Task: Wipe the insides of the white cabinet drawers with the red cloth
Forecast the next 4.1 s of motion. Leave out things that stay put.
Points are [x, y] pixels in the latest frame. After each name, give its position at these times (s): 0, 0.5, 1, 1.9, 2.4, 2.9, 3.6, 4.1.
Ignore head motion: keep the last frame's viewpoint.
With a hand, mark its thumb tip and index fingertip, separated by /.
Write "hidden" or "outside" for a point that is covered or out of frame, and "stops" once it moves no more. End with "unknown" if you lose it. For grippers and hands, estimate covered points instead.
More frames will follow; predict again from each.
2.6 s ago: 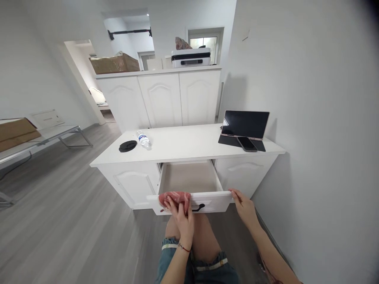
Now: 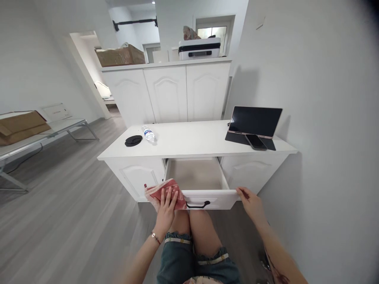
red patterned cloth: [166, 194] [200, 196] [217, 198] [173, 198] [187, 202] [162, 196] [151, 228] [137, 231]
white drawer with black handle: [196, 187] [195, 186] [195, 186] [196, 186] [196, 185] [193, 180] [194, 176] [193, 170]
left hand: [170, 205]/[178, 192] [202, 208]/[214, 195] [222, 210]/[233, 199] [177, 211]/[183, 197] [189, 211]/[197, 202] [162, 206]/[171, 193] [149, 231]/[140, 223] [135, 233]/[129, 226]
right hand: [238, 189]/[236, 191] [239, 189]/[236, 191] [238, 189]/[235, 190] [206, 213]/[202, 203] [205, 209]/[199, 204] [200, 199]/[198, 199] [199, 189]/[198, 191] [197, 174]/[197, 176]

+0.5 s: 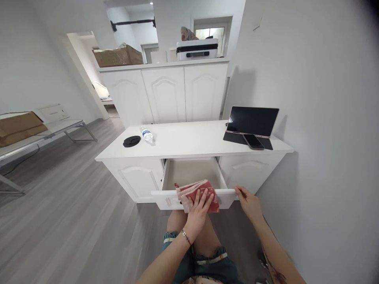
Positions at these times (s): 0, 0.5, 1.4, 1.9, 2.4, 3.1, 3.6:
red patterned cloth: [198, 196] [215, 198] [172, 199] [186, 202] [161, 197] [150, 229] [135, 232]
white drawer with black handle: [193, 186] [193, 187] [194, 186] [195, 185] [191, 180] [192, 176] [191, 170]
left hand: [201, 208]/[212, 195] [220, 209]/[231, 199] [175, 211]/[181, 197] [187, 211]/[196, 202] [161, 207]/[170, 194] [148, 232]/[138, 224] [134, 234]/[128, 227]
right hand: [236, 189]/[234, 190] [236, 189]/[233, 189] [205, 213]/[200, 203] [203, 209]/[197, 204] [198, 199]/[197, 199] [197, 189]/[197, 191] [195, 174]/[195, 176]

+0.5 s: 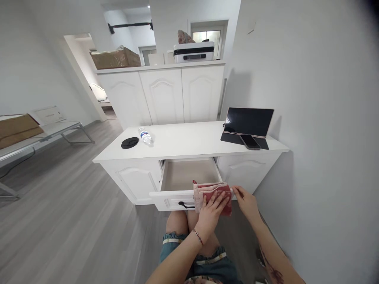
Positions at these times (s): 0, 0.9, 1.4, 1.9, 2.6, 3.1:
red patterned cloth: [213, 198] [170, 199] [184, 202] [159, 198] [149, 231] [134, 234]
white drawer with black handle: [191, 187] [192, 186] [193, 185] [189, 181] [190, 177] [189, 171]
left hand: [218, 209]/[228, 198] [174, 212]/[179, 198] [186, 212]/[194, 202] [159, 208]/[168, 195] [147, 233]/[137, 226] [132, 236]/[126, 230]
right hand: [233, 188]/[230, 189] [203, 213]/[198, 203] [201, 209]/[195, 204] [196, 199]/[195, 199] [195, 190]/[195, 191] [193, 175]/[193, 177]

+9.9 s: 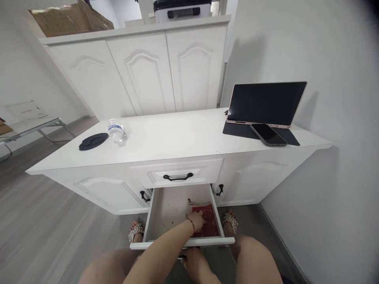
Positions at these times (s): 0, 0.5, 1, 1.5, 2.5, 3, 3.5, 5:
red patterned cloth: [203, 219] [188, 221] [171, 218] [171, 205] [189, 202] [178, 219] outside [181, 239]
left hand: [202, 234]/[207, 225] [183, 238]/[192, 226] [166, 238]/[175, 220] [170, 225]/[175, 207] [190, 210]/[194, 206] [169, 221]/[173, 219] outside [202, 249]/[189, 226]
right hand: [183, 260]/[180, 256] [186, 262]/[181, 258] [185, 262]/[181, 257] [186, 261]/[181, 259] [185, 261]/[180, 255] [184, 267]/[179, 254] [198, 281]/outside unknown

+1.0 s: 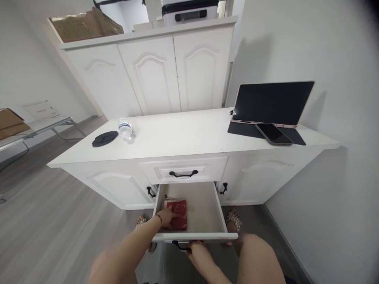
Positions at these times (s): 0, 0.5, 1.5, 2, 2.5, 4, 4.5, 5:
red patterned cloth: [176, 214] [176, 202] [193, 199] [184, 212] outside [186, 232] [222, 247] [204, 245]
left hand: [171, 232]/[180, 216] [175, 220]/[180, 204] [195, 206]/[199, 202] [175, 214]/[179, 212] outside [206, 242]/[194, 221] [239, 277]/[240, 247] [211, 274]/[221, 254]
right hand: [190, 254]/[185, 250] [191, 254]/[185, 252] [189, 253]/[185, 248] [188, 259]/[184, 247] [203, 271]/[196, 275] unknown

